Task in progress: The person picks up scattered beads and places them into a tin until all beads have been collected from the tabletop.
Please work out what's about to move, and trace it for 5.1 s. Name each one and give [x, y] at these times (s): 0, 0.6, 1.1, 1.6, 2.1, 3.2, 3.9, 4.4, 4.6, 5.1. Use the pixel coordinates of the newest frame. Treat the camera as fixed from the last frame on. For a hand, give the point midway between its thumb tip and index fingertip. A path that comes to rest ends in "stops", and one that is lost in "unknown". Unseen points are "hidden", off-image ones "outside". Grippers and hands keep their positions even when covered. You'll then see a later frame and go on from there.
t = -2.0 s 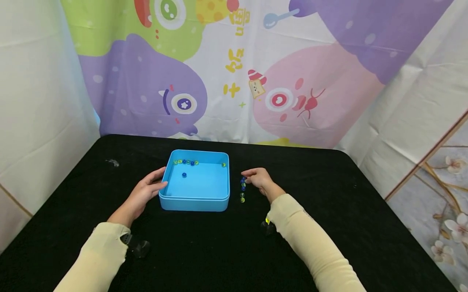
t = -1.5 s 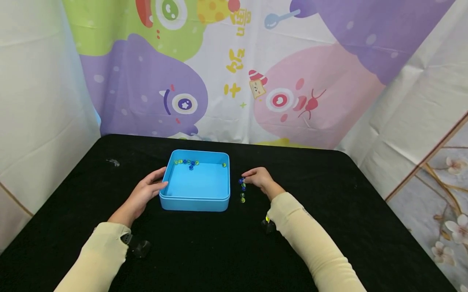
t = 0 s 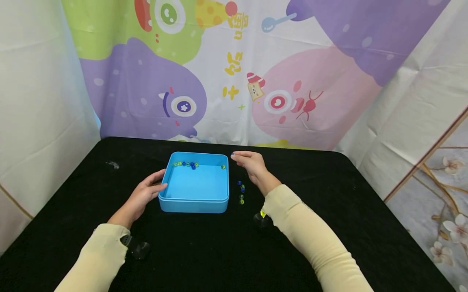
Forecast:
blue glass bead: [233, 155] [219, 146] [205, 145] [187, 168] stops
blue glass bead: [240, 183] [240, 183] [240, 183] [240, 183] [240, 183] [240, 183] [239, 184] [239, 181] [240, 178] [242, 167]
right hand: [230, 154] [217, 146] [205, 144] [211, 144] [224, 149] [238, 168] [237, 180] [238, 179] [239, 176] [240, 165]

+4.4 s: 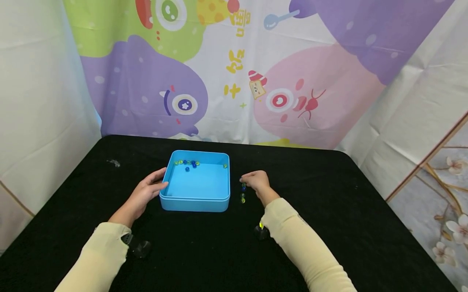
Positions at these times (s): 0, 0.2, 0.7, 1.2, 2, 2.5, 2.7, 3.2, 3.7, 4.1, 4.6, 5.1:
blue glass bead: [241, 180] [241, 177] [244, 166] [236, 151] [210, 140] [201, 152] [175, 182] stops
right hand: [239, 177] [240, 174] [241, 164] [234, 151] [210, 140] [206, 138] [211, 138] [227, 147] [237, 161] [244, 169] [242, 180] [240, 183]

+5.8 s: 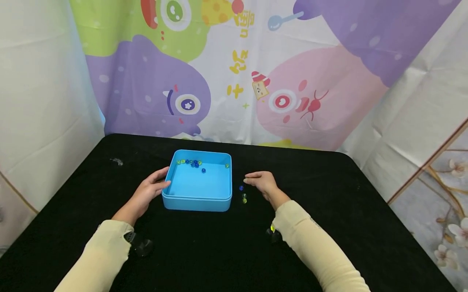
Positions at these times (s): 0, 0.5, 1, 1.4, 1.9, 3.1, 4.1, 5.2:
green glass bead: [245, 179] [243, 167] [234, 156] [224, 149] [213, 140] [189, 165] stops
right hand: [242, 177] [241, 166] [233, 155] [223, 149] [212, 140] [229, 143] [244, 168] [239, 186]

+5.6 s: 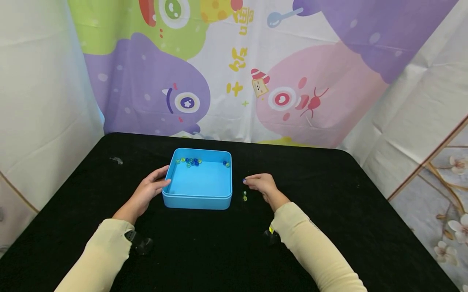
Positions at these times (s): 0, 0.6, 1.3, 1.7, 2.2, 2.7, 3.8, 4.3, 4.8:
blue glass bead: [245, 180] [245, 168] [229, 146] [217, 141] [204, 149] [222, 163] stops
right hand: [242, 179] [242, 166] [227, 146] [216, 141] [210, 138] [225, 141] [246, 172] [243, 185] [242, 190]

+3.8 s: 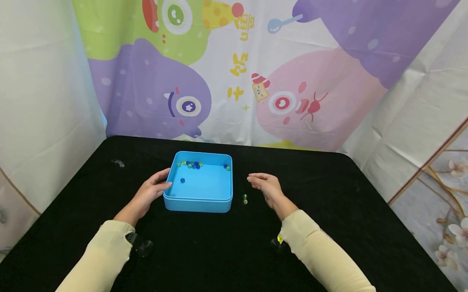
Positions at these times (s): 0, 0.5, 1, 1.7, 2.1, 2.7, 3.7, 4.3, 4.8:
green glass bead: [245, 195] [245, 195] [246, 196] [245, 189] [242, 178] [234, 160] [206, 141] [178, 168] [178, 168]
right hand: [246, 175] [244, 188] [243, 193] [242, 186] [240, 176] [231, 159] [206, 141] [219, 144] [234, 153]

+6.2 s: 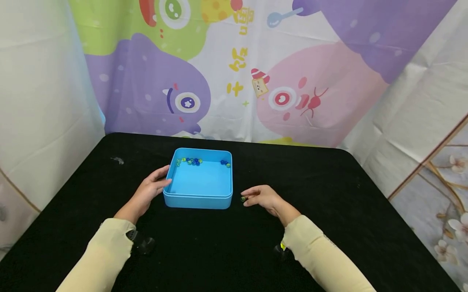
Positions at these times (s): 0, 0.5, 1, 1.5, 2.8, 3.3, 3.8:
yellow-green glass bead: [243, 199] [243, 199] [243, 185] [239, 165] [204, 133] [186, 180] [186, 180]
right hand: [241, 196] [239, 196] [241, 182] [237, 164] [205, 133] [211, 131] [227, 139]

